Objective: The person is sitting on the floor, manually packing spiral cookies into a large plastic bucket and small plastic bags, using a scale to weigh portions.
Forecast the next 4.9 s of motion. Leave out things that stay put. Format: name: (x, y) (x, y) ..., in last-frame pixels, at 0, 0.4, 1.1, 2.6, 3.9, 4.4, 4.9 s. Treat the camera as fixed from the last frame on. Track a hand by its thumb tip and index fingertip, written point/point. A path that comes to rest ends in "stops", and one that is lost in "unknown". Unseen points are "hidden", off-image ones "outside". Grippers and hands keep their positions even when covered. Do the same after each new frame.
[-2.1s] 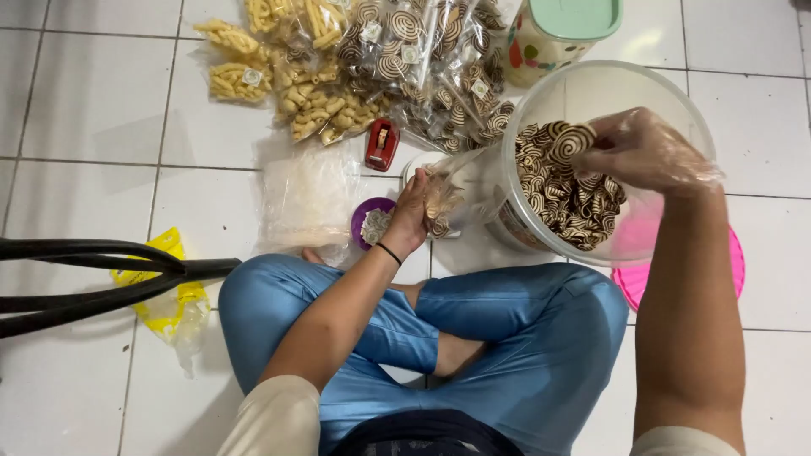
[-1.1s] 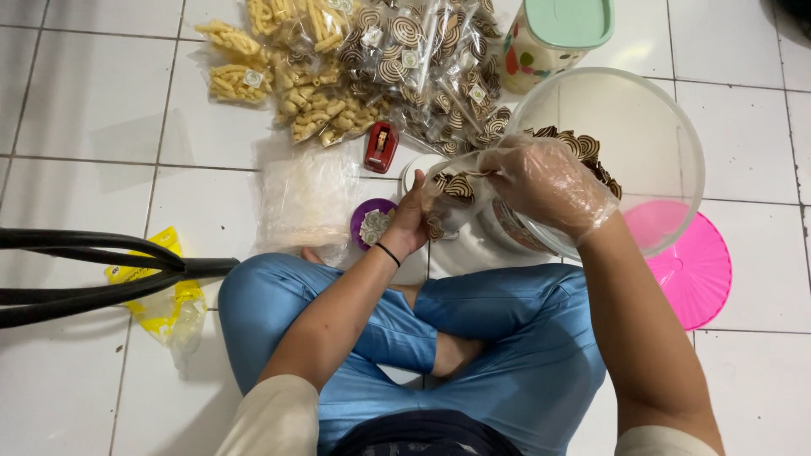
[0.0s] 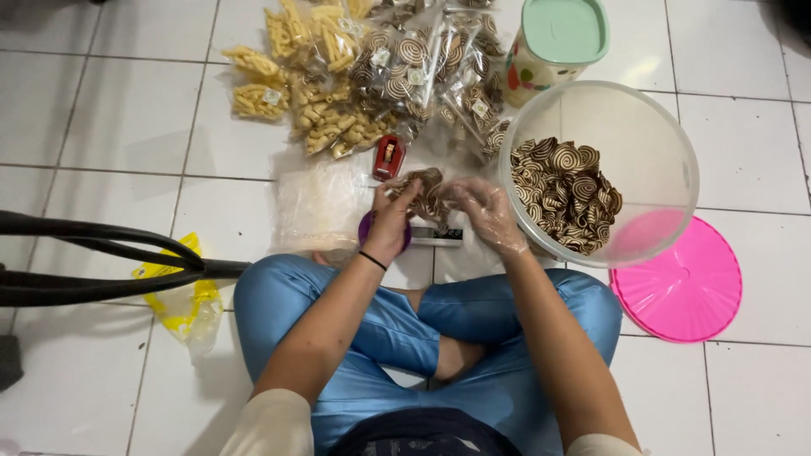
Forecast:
clear plastic bag of spiral cookies: (428, 194) (442, 215) (434, 192) (432, 201) (519, 179) (538, 179) (541, 175)
left hand: (421, 181)/(400, 177) (429, 203)/(432, 202) (404, 186)/(401, 184) (414, 199)/(415, 200) (513, 158)/(495, 155) (542, 157)/(522, 159) (544, 156)/(526, 156)
right hand: (450, 188)/(446, 186) (456, 193)/(452, 183) (452, 179)/(464, 175) (456, 192)/(456, 187) (623, 165)/(615, 184) (610, 185)/(601, 182) (600, 173)/(599, 158)

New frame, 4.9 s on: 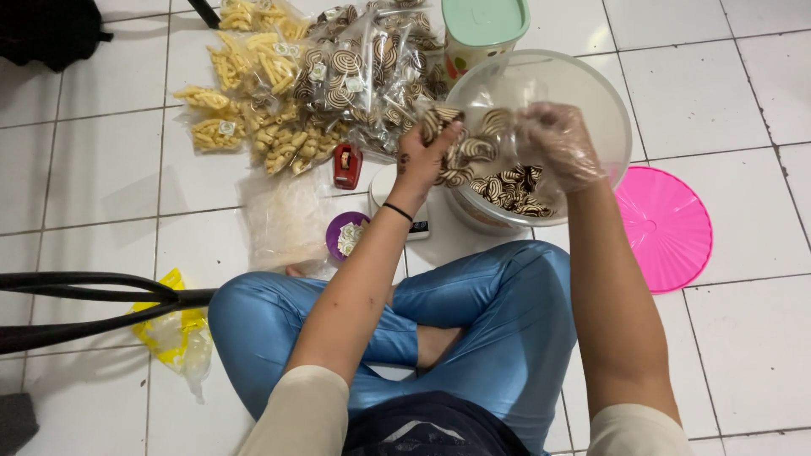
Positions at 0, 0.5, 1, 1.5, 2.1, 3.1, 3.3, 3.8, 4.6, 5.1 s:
clear plastic bag of spiral cookies: (464, 143) (419, 152) (390, 164) (387, 192) (387, 188) (382, 185) (384, 170) (431, 139) (448, 124) (428, 128)
left hand: (464, 124)/(454, 128) (400, 140)/(410, 132) (354, 161)/(347, 157) (325, 186)/(321, 184) (356, 209)/(351, 206) (364, 199)/(362, 212) (368, 166)/(385, 181) (430, 133)/(416, 117) (445, 117)/(433, 100) (422, 120)/(416, 110)
right hand: (524, 131)/(520, 117) (523, 119)/(528, 118) (412, 151)/(405, 153) (414, 176)/(411, 171) (430, 203)/(432, 187) (399, 180)/(400, 179) (406, 172)/(410, 170) (528, 108)/(533, 93) (545, 106)/(545, 109) (503, 149)/(509, 131)

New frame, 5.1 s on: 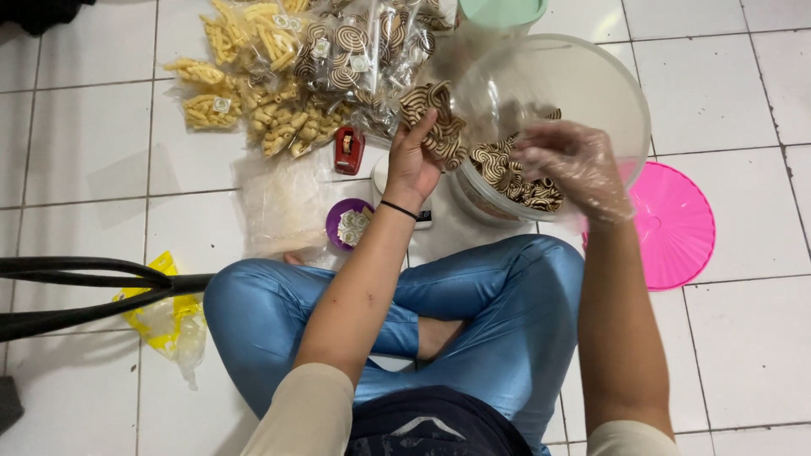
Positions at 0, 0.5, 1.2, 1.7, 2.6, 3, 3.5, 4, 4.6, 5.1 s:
clear plastic bag of spiral cookies: (438, 122) (405, 168) (401, 183) (401, 183) (396, 181) (396, 189) (375, 190) (364, 188) (365, 186) (376, 192)
left hand: (433, 113)/(425, 102) (372, 158)/(366, 139) (361, 182)/(361, 177) (358, 182)/(361, 178) (370, 189)/(373, 188) (371, 190)/(374, 189) (366, 171)/(371, 174) (361, 167)/(351, 162) (346, 166)/(352, 162) (368, 176)/(364, 161)
right hand: (520, 149)/(526, 129) (429, 138)/(423, 140) (423, 176)/(438, 160) (438, 206)/(444, 185) (408, 172)/(436, 149) (415, 166)/(415, 162) (379, 204)/(395, 202) (415, 170)/(416, 165) (413, 190)/(403, 176) (386, 198)/(396, 196)

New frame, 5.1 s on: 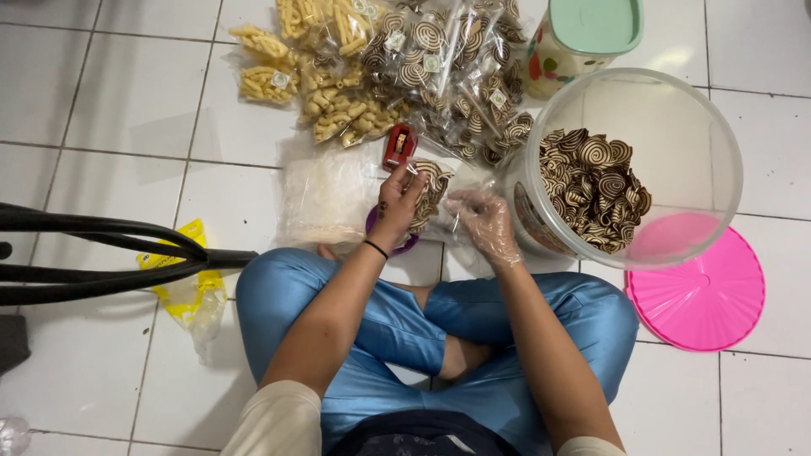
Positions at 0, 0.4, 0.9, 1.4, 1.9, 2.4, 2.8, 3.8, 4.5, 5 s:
clear plastic bag of spiral cookies: (430, 194) (442, 202) (473, 203) (534, 160) (509, 176) (433, 180) (449, 178) (453, 182) (448, 185) (431, 178)
left hand: (423, 176)/(420, 159) (436, 181)/(440, 175) (467, 176)/(478, 177) (504, 124)/(525, 128) (465, 134)/(478, 143) (384, 150)/(407, 154) (387, 163)/(385, 158) (406, 181)/(410, 183) (416, 191)/(421, 189) (431, 175)/(437, 180)
right hand: (443, 204)/(452, 203) (451, 198)/(462, 194) (509, 181)/(527, 171) (626, 171)/(644, 163) (627, 160)/(623, 165) (461, 201)/(476, 178) (473, 160)/(473, 162) (492, 209)/(483, 192) (473, 180)/(505, 155) (444, 183)/(453, 190)

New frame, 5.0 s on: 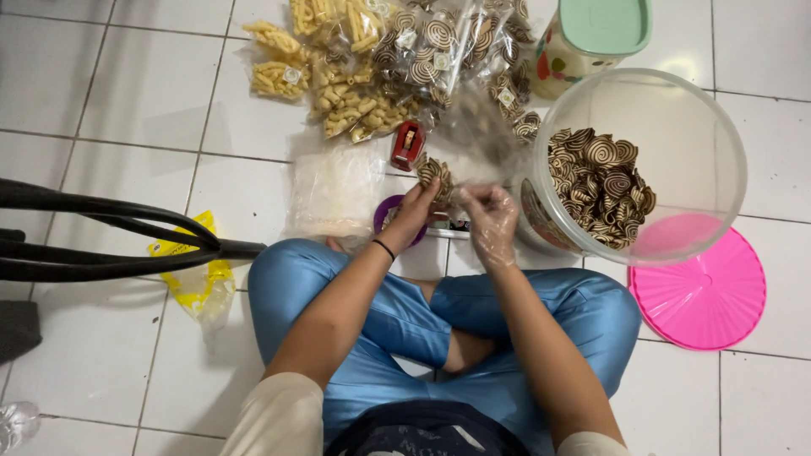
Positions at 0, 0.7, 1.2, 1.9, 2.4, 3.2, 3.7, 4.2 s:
clear plastic bag of spiral cookies: (438, 181) (491, 175) (558, 158) (605, 157) (609, 162) (574, 145) (503, 148) (450, 175)
left hand: (438, 178)/(444, 183) (478, 160)/(484, 160) (560, 133)/(549, 128) (609, 156)/(595, 148) (632, 164)/(610, 136) (571, 113)/(565, 106) (490, 120)/(503, 122) (403, 152)/(381, 156)
right hand: (452, 186)/(461, 193) (590, 174)/(593, 192) (657, 188)/(660, 167) (621, 168)/(627, 155) (652, 159)/(645, 147) (653, 177)/(694, 125) (688, 148)/(691, 138) (482, 168)/(478, 167)

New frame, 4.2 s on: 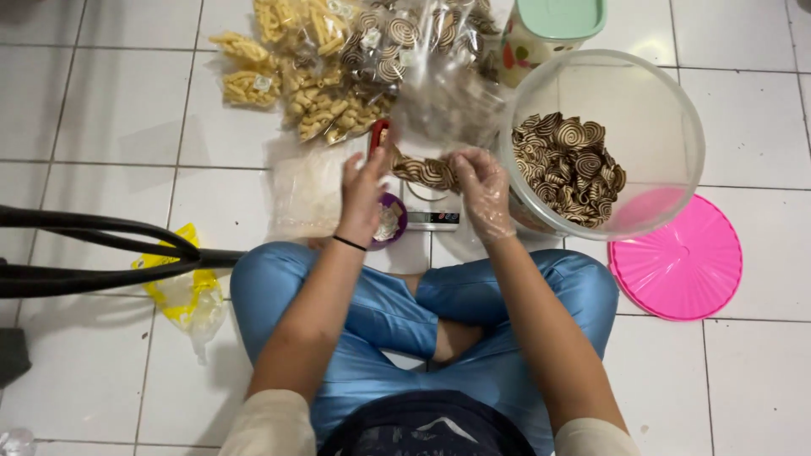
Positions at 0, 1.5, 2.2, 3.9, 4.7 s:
clear plastic bag of spiral cookies: (426, 166) (432, 179) (435, 172) (474, 153) (475, 160)
left hand: (379, 146)/(359, 153) (393, 174)/(393, 173) (409, 174)/(410, 189) (462, 133)/(463, 136) (464, 142)/(469, 146)
right hand: (456, 155)/(451, 155) (466, 200)/(468, 186) (448, 155)/(453, 156) (554, 174)/(552, 167) (604, 151)/(603, 137)

